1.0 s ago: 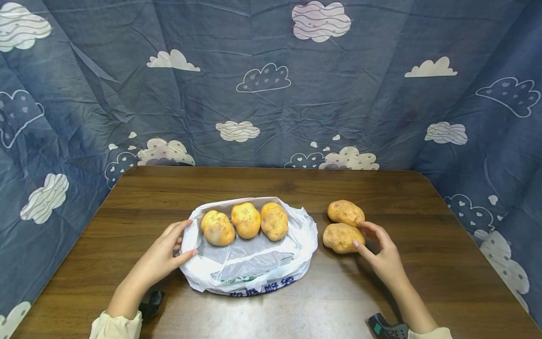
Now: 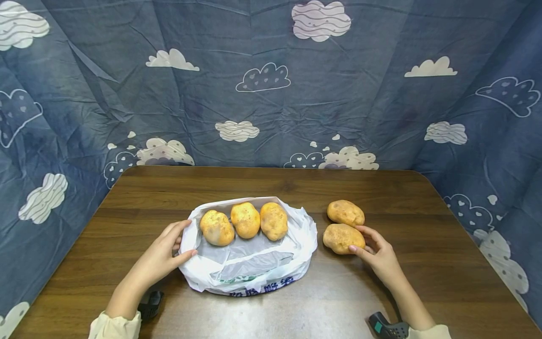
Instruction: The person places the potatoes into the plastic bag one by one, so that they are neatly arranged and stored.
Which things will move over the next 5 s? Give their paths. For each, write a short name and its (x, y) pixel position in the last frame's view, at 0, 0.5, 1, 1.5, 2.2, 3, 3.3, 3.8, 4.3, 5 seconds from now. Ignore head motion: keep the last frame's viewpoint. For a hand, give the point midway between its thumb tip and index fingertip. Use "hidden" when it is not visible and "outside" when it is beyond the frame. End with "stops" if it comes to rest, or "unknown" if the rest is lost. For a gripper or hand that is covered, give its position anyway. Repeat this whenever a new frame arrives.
large oval brownish-yellow potato: (344, 239) (344, 235) (342, 231) (328, 232) (297, 231) (265, 232) (254, 233) (238, 241) (231, 249) (226, 258)
right hand: (360, 236) (361, 235) (361, 233) (345, 234) (316, 231) (283, 230) (272, 232) (256, 238) (248, 245) (245, 249)

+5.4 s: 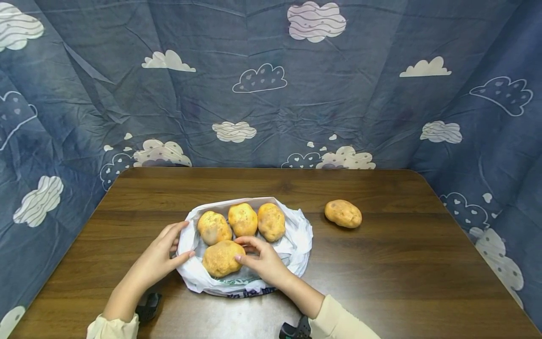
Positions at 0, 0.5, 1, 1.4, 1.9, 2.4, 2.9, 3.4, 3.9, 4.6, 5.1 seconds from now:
oval yellow potato: (343, 214) (343, 214) (343, 214) (343, 214) (343, 214) (343, 214) (343, 214) (343, 213) (344, 213) (338, 207) (325, 208)
right hand: (244, 248) (254, 239) (272, 229) (289, 220) (316, 210) (342, 204) (356, 206) (356, 210) (356, 211) (351, 207) (338, 208)

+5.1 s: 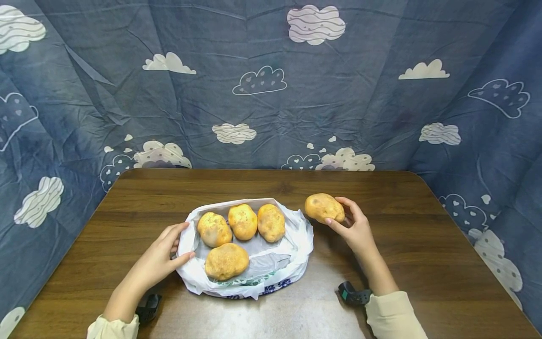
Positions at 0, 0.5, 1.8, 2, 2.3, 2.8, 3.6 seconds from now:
oval yellow potato: (324, 209) (304, 216) (272, 250) (269, 254) stops
right hand: (338, 209) (318, 217) (285, 247) stops

